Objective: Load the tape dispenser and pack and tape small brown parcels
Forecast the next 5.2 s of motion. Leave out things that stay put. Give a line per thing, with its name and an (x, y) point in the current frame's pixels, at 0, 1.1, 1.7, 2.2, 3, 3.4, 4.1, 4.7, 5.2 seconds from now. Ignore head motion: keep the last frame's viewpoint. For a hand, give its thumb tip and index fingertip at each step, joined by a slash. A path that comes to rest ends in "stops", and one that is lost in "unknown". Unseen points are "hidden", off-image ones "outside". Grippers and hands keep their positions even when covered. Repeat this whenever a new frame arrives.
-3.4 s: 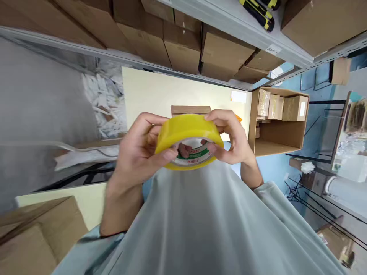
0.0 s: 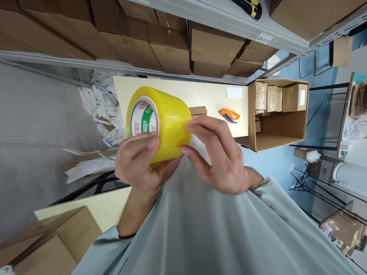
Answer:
yellow packing tape roll: (159, 125) (166, 126) (180, 156) (191, 147) (175, 149) (176, 150) (178, 158) (169, 150) (177, 156)
right hand: (186, 147)/(174, 127) (180, 154)/(175, 130) (205, 157)/(195, 157) (210, 141)/(206, 124) (202, 154)/(195, 134) (203, 154)/(190, 131) (205, 157)/(181, 140) (193, 158)/(188, 136) (194, 154)/(186, 140)

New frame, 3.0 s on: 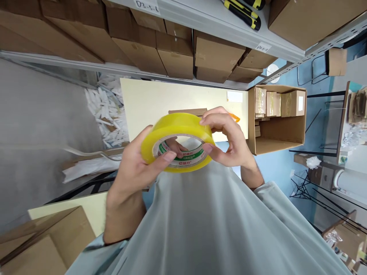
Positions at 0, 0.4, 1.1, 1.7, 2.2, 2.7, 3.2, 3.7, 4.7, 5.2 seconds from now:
yellow packing tape roll: (178, 142) (178, 143) (180, 151) (172, 143) (179, 147) (176, 120) (177, 125) (182, 131) (182, 141) (181, 128)
left hand: (178, 154)/(177, 145) (177, 157)/(173, 142) (183, 163)/(176, 150) (146, 152)/(143, 127) (153, 153)/(159, 128) (173, 132)/(171, 126) (172, 133)/(166, 123) (176, 141)/(168, 127) (179, 151)/(173, 136) (171, 145)/(170, 125)
right hand: (203, 148)/(197, 127) (204, 149)/(192, 125) (205, 153)/(184, 134) (194, 153)/(189, 132) (195, 147)/(189, 133) (191, 137)/(197, 114) (195, 133)/(196, 110) (195, 132)/(203, 118) (197, 145)/(192, 127) (197, 140)/(208, 122)

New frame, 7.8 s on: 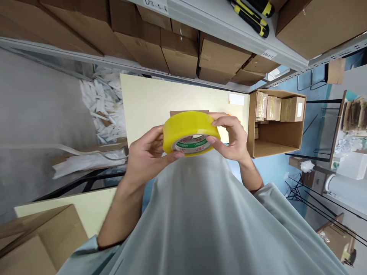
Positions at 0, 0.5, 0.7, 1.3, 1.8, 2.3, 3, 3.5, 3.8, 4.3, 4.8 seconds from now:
yellow packing tape roll: (191, 134) (192, 139) (191, 140) (193, 139) (194, 142) (193, 144) (182, 144) (184, 152) (185, 153) (188, 144) (183, 145)
left hand: (187, 160)/(177, 126) (188, 163)/(179, 124) (188, 161)/(175, 119) (189, 156)/(179, 130) (189, 167)/(181, 126) (190, 162)/(180, 130) (179, 169)/(160, 133) (199, 175)/(181, 140) (204, 171)/(192, 142) (189, 171)/(174, 135) (199, 162)/(181, 132)
right hand: (205, 141)/(209, 126) (202, 148)/(201, 136) (202, 148)/(201, 135) (206, 145)/(206, 128) (205, 148)/(208, 133) (206, 148)/(205, 137) (205, 152)/(207, 133) (196, 159)/(193, 147) (194, 158)/(189, 155) (198, 154)/(194, 141) (196, 154)/(183, 145)

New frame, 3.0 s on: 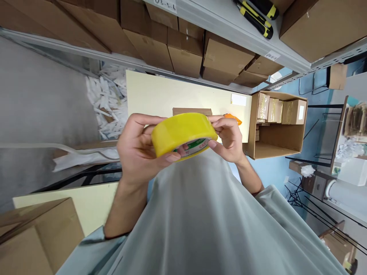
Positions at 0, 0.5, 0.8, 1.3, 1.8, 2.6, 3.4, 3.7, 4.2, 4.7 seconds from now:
yellow packing tape roll: (184, 136) (186, 143) (187, 145) (191, 137) (185, 138) (193, 145) (180, 138) (189, 141) (198, 134) (198, 136)
left hand: (181, 158)/(164, 122) (200, 167)/(184, 130) (205, 163)/(195, 132) (190, 163)/(177, 128) (200, 155)/(184, 125) (208, 159)/(197, 136) (131, 98)/(184, 124) (172, 107)/(195, 130) (139, 97)/(199, 104) (164, 92)/(204, 122)
right hand: (206, 146)/(209, 127) (197, 153)/(195, 140) (196, 152)/(191, 148) (199, 148)/(197, 134) (197, 148)/(185, 137) (201, 139)/(199, 138) (190, 142)/(200, 143) (192, 144)/(204, 145) (205, 137)/(194, 142) (209, 131)/(203, 150)

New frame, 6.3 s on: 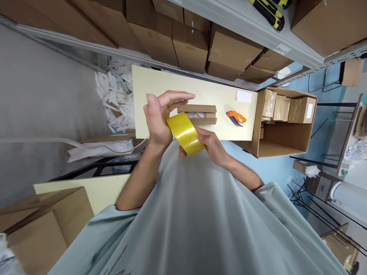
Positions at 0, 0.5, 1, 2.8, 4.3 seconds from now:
yellow packing tape roll: (185, 134) (180, 135) (182, 138) (176, 136) (178, 136)
left hand: (140, 87)/(190, 98) (142, 89)/(193, 115) (144, 89)/(196, 114) unknown

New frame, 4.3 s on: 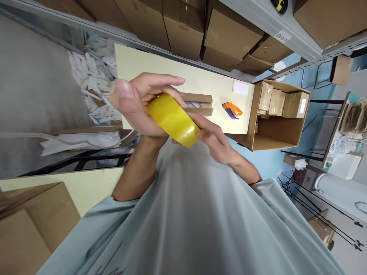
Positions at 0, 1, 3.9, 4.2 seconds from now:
yellow packing tape roll: (174, 120) (212, 108) (207, 107) (207, 107)
left hand: (57, 82)/(183, 87) (202, 119)/(210, 110) (181, 125)/(178, 97) (190, 125)/(185, 43)
right hand: (194, 130)/(171, 117) (210, 130)/(208, 123) (196, 129)/(195, 111) (202, 128)/(197, 109)

